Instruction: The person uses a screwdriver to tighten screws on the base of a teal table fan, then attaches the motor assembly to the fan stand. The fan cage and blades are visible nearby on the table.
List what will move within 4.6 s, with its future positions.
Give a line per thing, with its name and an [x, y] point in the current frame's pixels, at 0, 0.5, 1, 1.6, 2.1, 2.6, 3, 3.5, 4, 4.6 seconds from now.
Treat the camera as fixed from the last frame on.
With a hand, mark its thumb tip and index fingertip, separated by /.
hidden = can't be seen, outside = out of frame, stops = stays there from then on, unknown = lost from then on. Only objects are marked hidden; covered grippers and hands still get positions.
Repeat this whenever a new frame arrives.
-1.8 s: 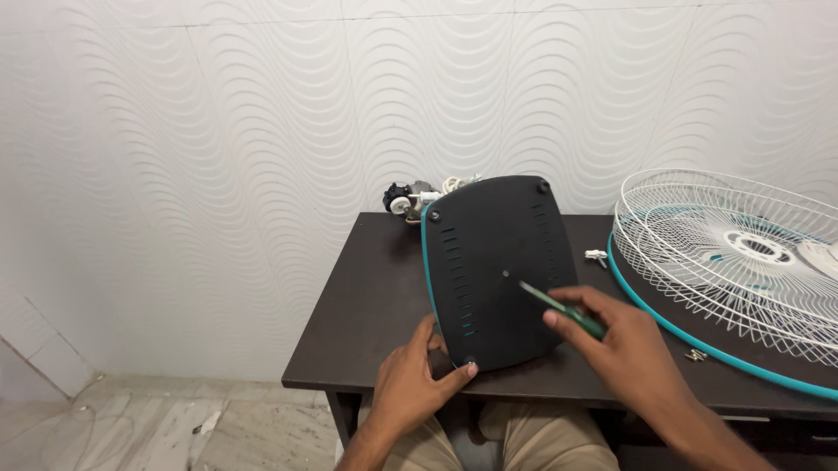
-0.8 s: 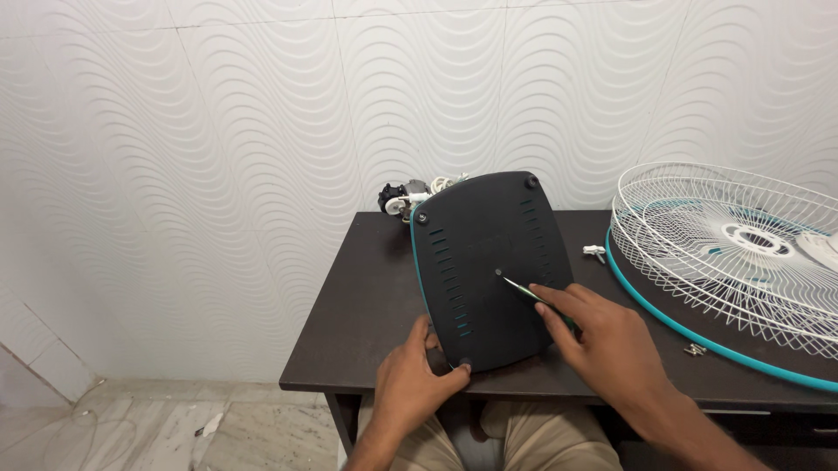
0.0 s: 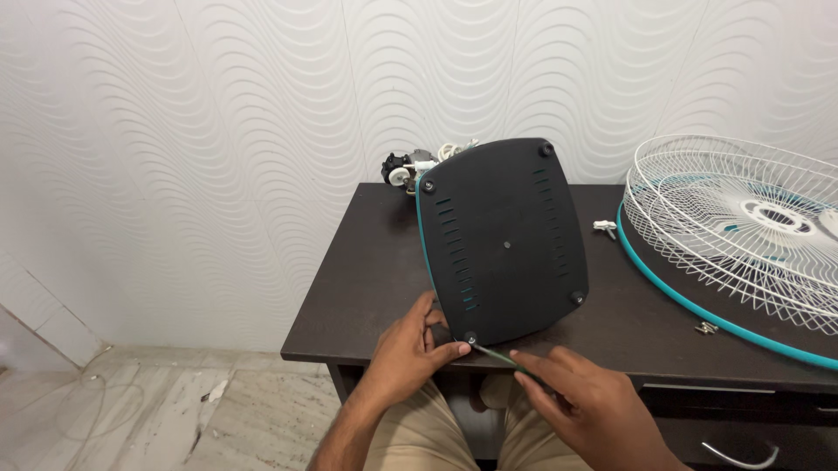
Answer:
teal table fan stand with motor: [500, 238] [500, 235] [501, 238] [499, 240] [500, 241] [503, 241] [496, 240] [476, 248] [430, 285] [403, 297]
green screwdriver: [516, 366] [509, 357] [492, 355] [488, 348] [485, 350] [515, 336] [610, 224] [586, 231] [538, 250] [528, 192]
left hand: [467, 350]/[449, 296] [469, 347]/[451, 295] [472, 346]/[451, 310] [472, 346]/[446, 311] [473, 346]/[448, 315] [465, 316]/[450, 309] [446, 247]/[427, 230] [389, 237]/[408, 239] [327, 275]/[360, 274] [296, 297]/[322, 298]
right hand: [517, 387]/[512, 352] [517, 382]/[506, 348] [502, 382]/[501, 350] [491, 349]/[495, 337] [513, 400]/[502, 349] [527, 334]/[528, 335] [577, 225]/[586, 244] [545, 243]/[579, 254] [527, 215]/[513, 229] [491, 195]/[518, 207]

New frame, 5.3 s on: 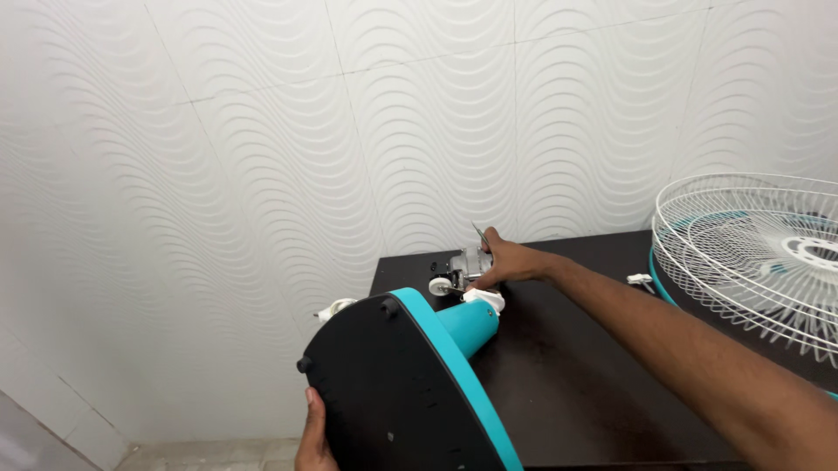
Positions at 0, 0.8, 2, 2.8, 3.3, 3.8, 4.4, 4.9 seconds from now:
teal table fan stand with motor: [419, 366] [458, 254] [466, 271] [481, 261] [493, 255] [481, 274] [499, 281] [505, 276]
green screwdriver: [483, 238] outside [397, 69] [433, 40] [414, 73] [397, 101] [387, 138] [375, 102]
bundled white power cord with plug: [338, 307] [338, 307] [386, 356] [391, 390] [395, 413] [405, 379] [427, 314] [427, 314]
left hand: [308, 393]/[341, 376] [363, 335]/[390, 318] [389, 346]/[394, 316] [426, 383]/[415, 348] [425, 381]/[418, 369] [434, 366]/[413, 317] [500, 250]/[446, 227] [458, 175]/[471, 178]
right hand: [470, 291]/[485, 243] [511, 93]/outside [433, 136]/[424, 49] [479, 127]/[442, 16] [504, 113]/[480, 10] [457, 118]/[423, 63] [444, 189]/[399, 108] [404, 178]/[396, 78]

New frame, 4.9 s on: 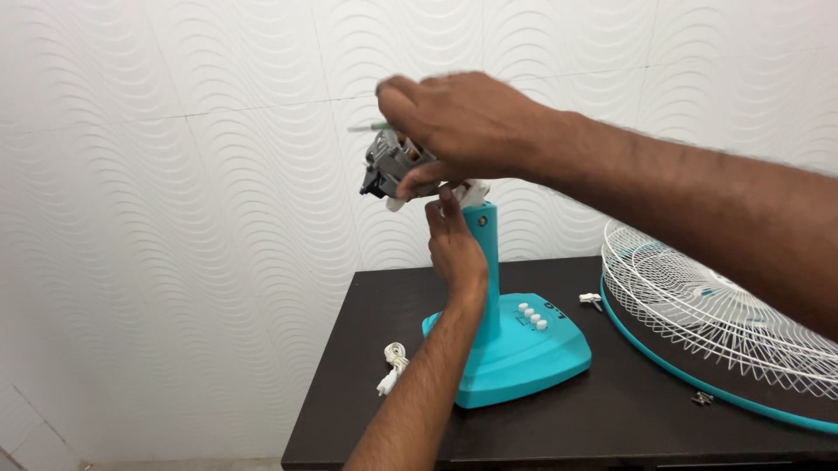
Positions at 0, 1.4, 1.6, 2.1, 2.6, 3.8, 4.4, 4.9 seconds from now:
teal table fan stand with motor: [482, 281] [444, 286] [441, 285] [449, 292] [455, 292] [446, 283] [453, 279] [455, 278]
green screwdriver: [381, 127] [582, 332] [573, 340] [566, 339] [570, 354] [485, 361] [466, 360] [467, 359]
left hand: [445, 193]/[456, 198] [414, 182]/[451, 203] [412, 180]/[450, 204] [454, 220]/[437, 224] [475, 233]/[454, 224] [375, 97]/[377, 107] [426, 107]/[440, 109] [416, 139]/[436, 143]
right hand: [401, 191]/[399, 109] [550, 348]/[570, 350] [544, 357]/[566, 365] [544, 356]/[560, 362] [545, 380]/[569, 379] [473, 375]/[476, 354] [460, 382]/[466, 358] [461, 381]/[468, 358]

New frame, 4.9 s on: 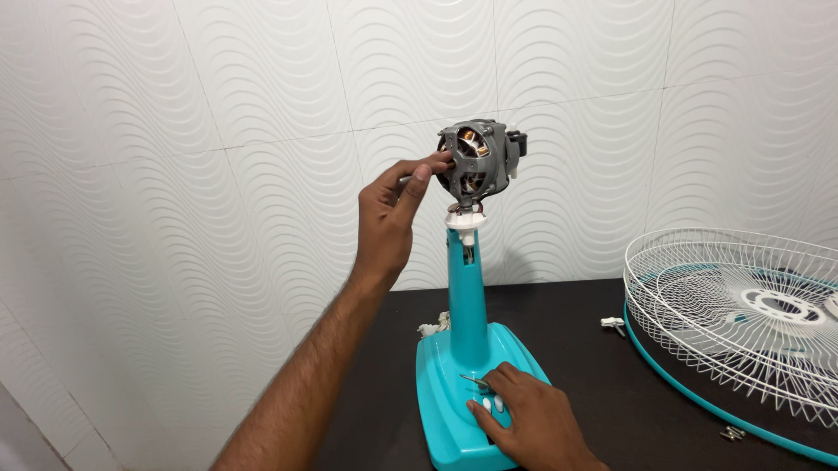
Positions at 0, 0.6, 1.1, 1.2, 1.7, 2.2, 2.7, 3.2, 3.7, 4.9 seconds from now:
teal table fan stand with motor: [467, 301] [465, 300] [467, 300] [467, 300] [464, 300] [463, 302] [465, 301] [461, 294] [454, 304] [450, 296]
green screwdriver: [482, 382] [482, 384] [555, 80] [502, 82] [461, 91] [461, 89] [469, 86] [472, 86] [475, 82] [481, 93]
left hand: [426, 168]/[446, 170] [396, 161]/[432, 164] [468, 187]/[435, 157] [497, 209]/[434, 181] [483, 228]/[462, 210] [487, 230]/[464, 210] [491, 229]/[464, 209] [493, 247]/[458, 194] [479, 232]/[460, 209] [426, 191]/[444, 238]
right hand: [475, 405]/[482, 381] [469, 410]/[485, 392] [508, 109]/[559, 121] [463, 115]/[503, 114] [438, 139]/[470, 141] [450, 139]/[476, 128] [459, 138]/[481, 129] [456, 120]/[484, 129] [462, 130]/[475, 124] [481, 148]/[449, 124]

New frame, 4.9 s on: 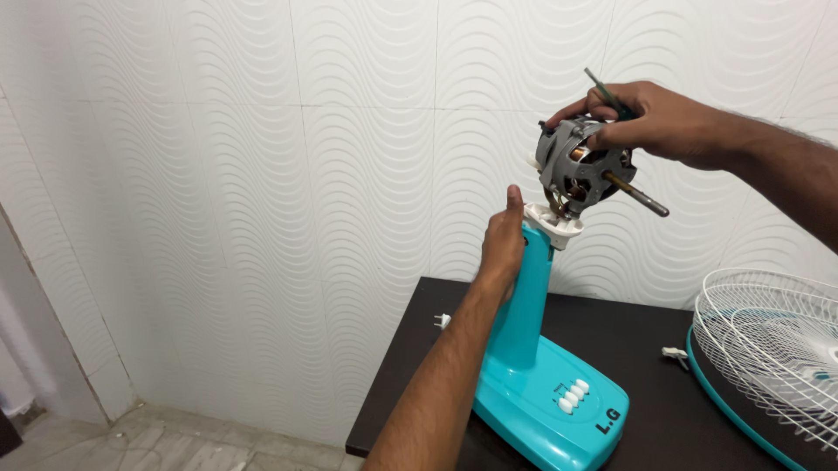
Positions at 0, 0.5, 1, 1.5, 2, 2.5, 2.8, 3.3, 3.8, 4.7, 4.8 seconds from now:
teal table fan stand with motor: [526, 298] [519, 296] [523, 296] [520, 292] [525, 295] [519, 293] [522, 291] [524, 298] [533, 297] [535, 304] [543, 310]
green screwdriver: [610, 97] [587, 112] [585, 107] [579, 105] [577, 106] [570, 107] [586, 109] [581, 111] [585, 112] [564, 115] [571, 114]
left hand: [514, 189]/[518, 240] [518, 180]/[538, 208] [523, 183]/[542, 203] [522, 180]/[547, 201] [531, 181]/[548, 210] [522, 175]/[552, 201] [491, 202]/[513, 220] [511, 221]/[516, 225] [523, 225]/[527, 226] [556, 164]/[543, 133] [613, 182]/[561, 125]
right hand: [600, 153]/[561, 124] [556, 161]/[595, 128] [561, 169]/[548, 116] [560, 151]/[572, 148] [560, 165]/[548, 114] [556, 162]/[566, 123] [559, 155]/[577, 153] [564, 173]/[560, 118] [571, 171]/[563, 119] [566, 131]/[579, 154] [571, 128]/[583, 151]

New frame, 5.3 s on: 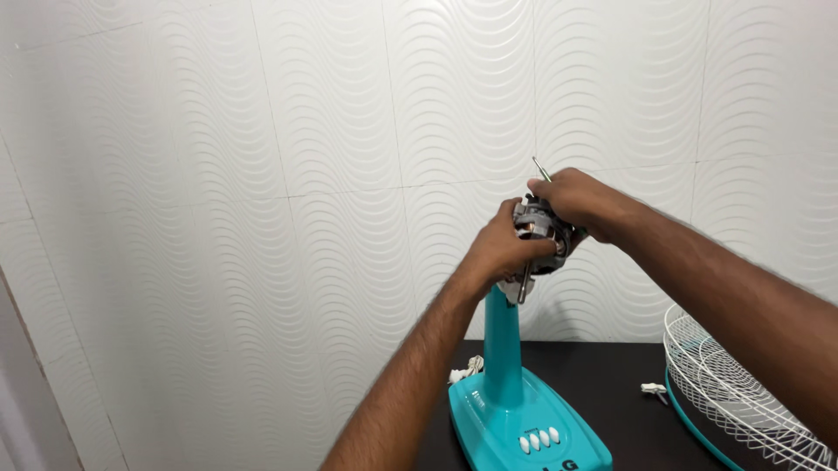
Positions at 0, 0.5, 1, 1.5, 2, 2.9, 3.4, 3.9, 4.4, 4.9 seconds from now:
teal table fan stand with motor: [504, 344] [509, 337] [510, 339] [521, 335] [500, 334] stops
green screwdriver: [545, 174] [605, 212] [525, 318] [528, 309] [507, 303] [501, 311] [504, 313] [586, 254] [570, 217] [577, 215]
left hand: [554, 251]/[515, 200] [595, 243]/[538, 220] [565, 248]/[542, 209] [538, 228]/[512, 196] [465, 218]/[464, 193] [504, 198]/[510, 178] [470, 225]/[431, 207] [504, 250]/[493, 244] [503, 243]/[483, 247] [517, 254]/[482, 235]
right hand: [529, 182]/[534, 213] [584, 184]/[567, 196] [491, 340]/[503, 307] [490, 317]/[523, 308] [471, 327]/[501, 308] [466, 327]/[507, 305] [466, 326]/[507, 303] [541, 244]/[572, 221] [531, 220]/[537, 194] [536, 221]/[549, 193]

